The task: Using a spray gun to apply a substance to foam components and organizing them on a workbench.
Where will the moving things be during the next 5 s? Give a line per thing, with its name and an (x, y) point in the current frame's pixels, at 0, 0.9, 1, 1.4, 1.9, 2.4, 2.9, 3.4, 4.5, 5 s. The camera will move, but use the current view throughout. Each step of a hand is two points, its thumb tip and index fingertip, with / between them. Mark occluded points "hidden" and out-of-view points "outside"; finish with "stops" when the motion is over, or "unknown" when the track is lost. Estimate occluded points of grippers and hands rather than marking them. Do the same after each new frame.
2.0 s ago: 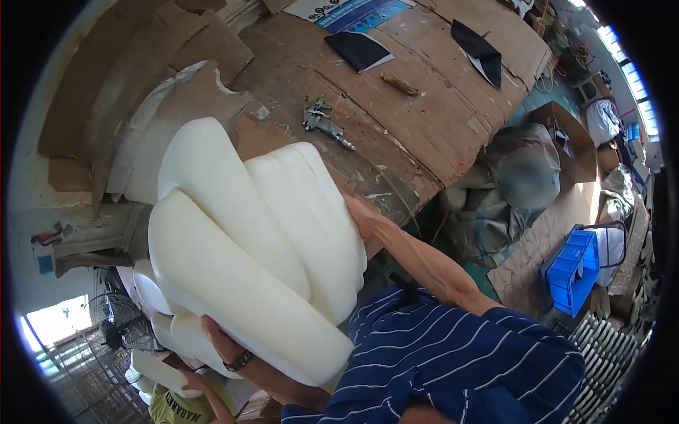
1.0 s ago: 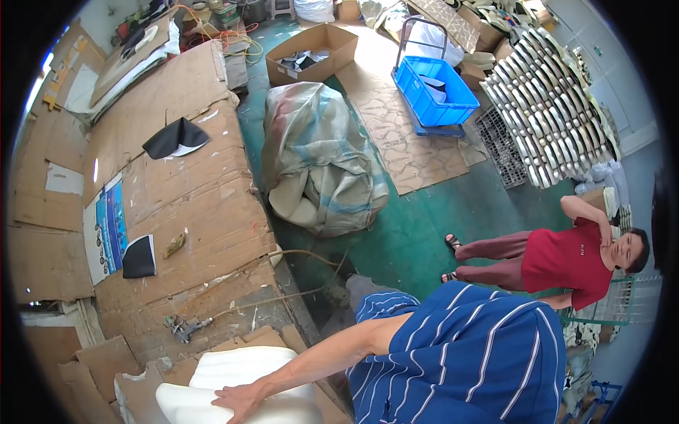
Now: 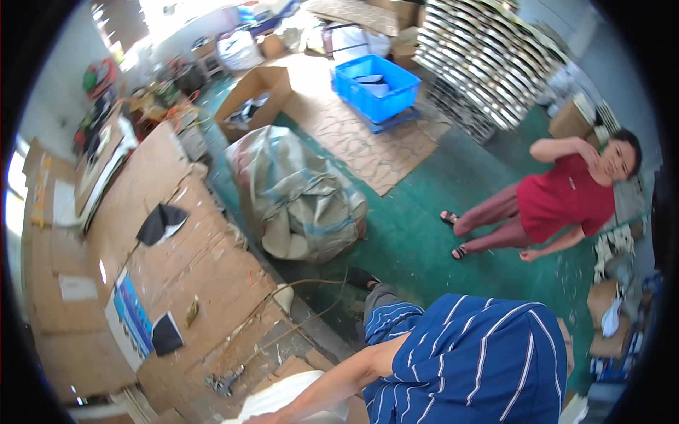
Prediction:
stack of white foam pads: (289, 401) (298, 400) (298, 404) outside outside outside outside outside outside outside
metal spray gun: (223, 383) (223, 383) (223, 383) (223, 383) (223, 383) (223, 383) (223, 383) (223, 383) (297, 329) (365, 343)
right hand: outside outside outside outside/(282, 421) outside/(276, 417) (288, 398)/(283, 388) (286, 411)/(274, 399) (243, 371)/(228, 368) (321, 319)/(312, 318) (380, 317)/(352, 330)

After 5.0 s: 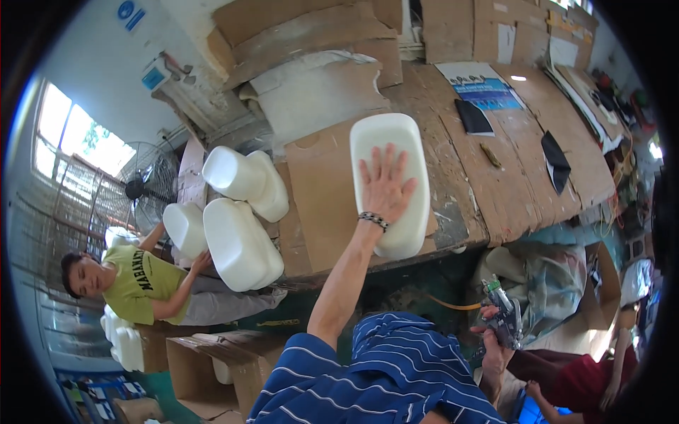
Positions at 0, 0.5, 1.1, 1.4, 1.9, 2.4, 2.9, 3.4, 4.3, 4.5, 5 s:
stack of white foam pads: (389, 185) (383, 185) (398, 187) (400, 188) (414, 191) (407, 191) hidden hidden hidden hidden (404, 187)
metal spray gun: (503, 314) (469, 306) (484, 318) (478, 324) (475, 328) (476, 324) (474, 325) (472, 325) (470, 320) (471, 318) (470, 311)
white foam pad: (389, 182) (384, 183) (393, 178) (392, 182) (405, 185) (399, 185) hidden hidden hidden hidden (397, 184)
left hand: (413, 181)/(403, 152) (415, 185)/(400, 154) (379, 230)/(363, 216) (374, 225)/(356, 213) (404, 209)/(386, 172) (417, 209)/(408, 177) unknown
right hand: (490, 330)/(497, 305) (466, 328)/(488, 288) (468, 343)/(487, 298) (456, 347)/(480, 304) (451, 347)/(480, 306) (451, 344)/(480, 303) (450, 345)/(478, 306) (448, 345)/(477, 305) (447, 341)/(474, 301) (448, 338)/(475, 299) (452, 337)/(472, 297)

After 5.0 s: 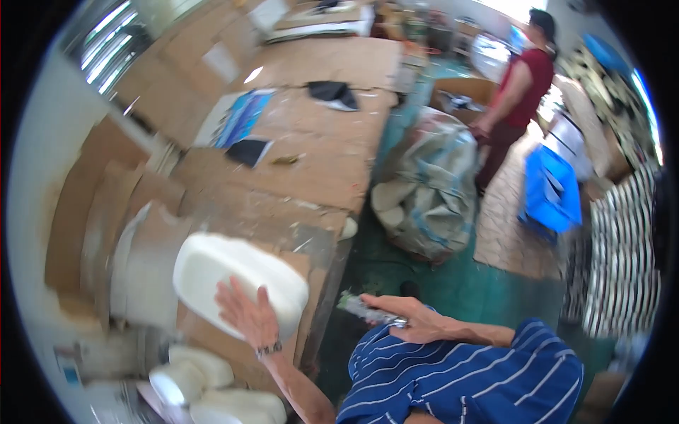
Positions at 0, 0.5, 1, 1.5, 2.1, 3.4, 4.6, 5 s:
metal spray gun: (371, 312) (380, 292) (359, 297) (347, 283) (339, 297) (358, 296) (356, 307) (347, 317)
right hand: (395, 327)/(365, 295) (396, 312)/(367, 294) (375, 317)/(354, 306) (366, 301)/(343, 289) (362, 313)/(325, 292) (371, 313)/(350, 300) (375, 322)/(340, 290) (368, 334)/(329, 299)

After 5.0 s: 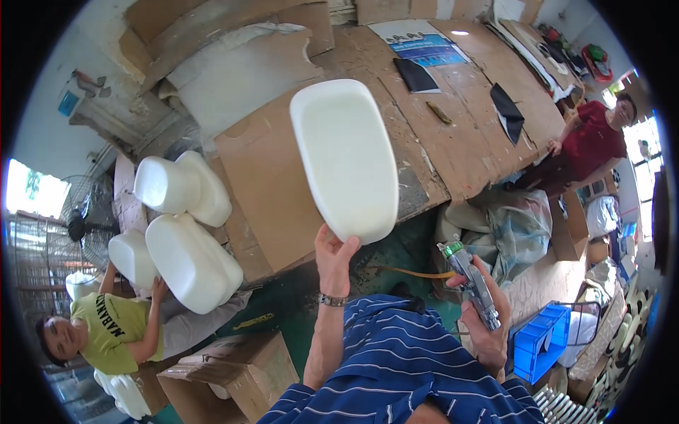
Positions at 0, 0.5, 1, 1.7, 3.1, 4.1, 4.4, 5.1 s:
stack of white foam pads: (346, 165) (350, 165) (348, 164) (340, 172) stops
metal spray gun: (471, 284) (464, 281) (432, 259) (420, 153) (397, 160) (399, 161) (400, 158) (398, 149)
left hand: (353, 236)/(330, 225) (356, 232)/(335, 221) (354, 230)/(333, 221) (368, 223)/(337, 214) (360, 213)/(341, 206) stops
right hand: (469, 310)/(473, 258) (461, 305)/(467, 258) (439, 282)/(430, 238) (401, 156)/(417, 130) (374, 165)/(384, 133) (379, 165)/(388, 133) (378, 164)/(386, 133) (382, 158)/(390, 132)

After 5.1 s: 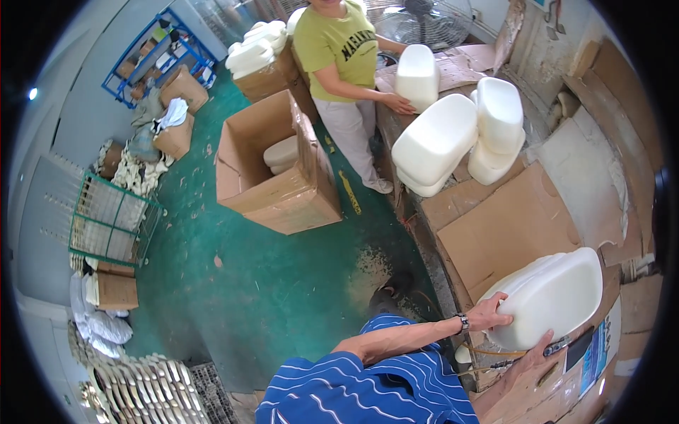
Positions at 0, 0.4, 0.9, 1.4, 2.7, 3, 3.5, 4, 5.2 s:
metal spray gun: (555, 347) (558, 346) (556, 349) (559, 347) (499, 407) (488, 423) outside (513, 361) outside
left hand: (510, 319)/(506, 298) (513, 320)/(509, 298) (513, 321)/(508, 299) (516, 322)/(509, 303) (504, 323)/(502, 316) (502, 323)/(500, 317) (505, 329)/(502, 322) (519, 321)/(513, 297) (501, 319)/(501, 311)
right hand: (553, 336)/(564, 337) (553, 336)/(564, 339) (555, 331)/(566, 344) (556, 330)/(566, 341) (489, 401)/(511, 404) (476, 420)/(505, 419) (471, 404)/(493, 400) (497, 337)/(503, 337) outside

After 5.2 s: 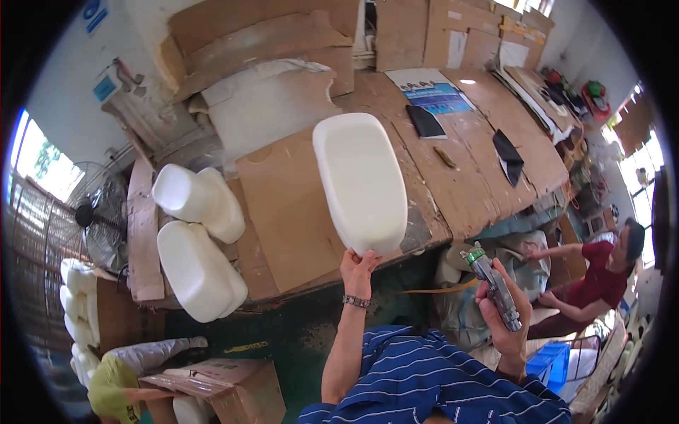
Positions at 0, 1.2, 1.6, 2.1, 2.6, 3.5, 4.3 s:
stack of white foam pads: (361, 189) (355, 187) (354, 191) (352, 188) (352, 189) (374, 200) (374, 200)
metal spray gun: (493, 287) (489, 313) (492, 328) (504, 328) (514, 308) (490, 270) (397, 293)
white foam pad: (361, 182) (357, 181) (357, 184) (355, 182) (356, 182) (335, 171) (133, 251)
left hand: (371, 249)/(365, 245) (368, 251)/(360, 244) (367, 253)/(360, 246) (366, 253)/(358, 246) (366, 254)/(359, 246) (332, 247)/(330, 230) (141, 286)/(139, 277)
right hand: (483, 301)/(494, 262) (479, 333)/(492, 289) (485, 345)/(492, 302) (497, 341)/(504, 302) (500, 320)/(515, 285) (483, 281)/(486, 251) (388, 308)/(395, 273)

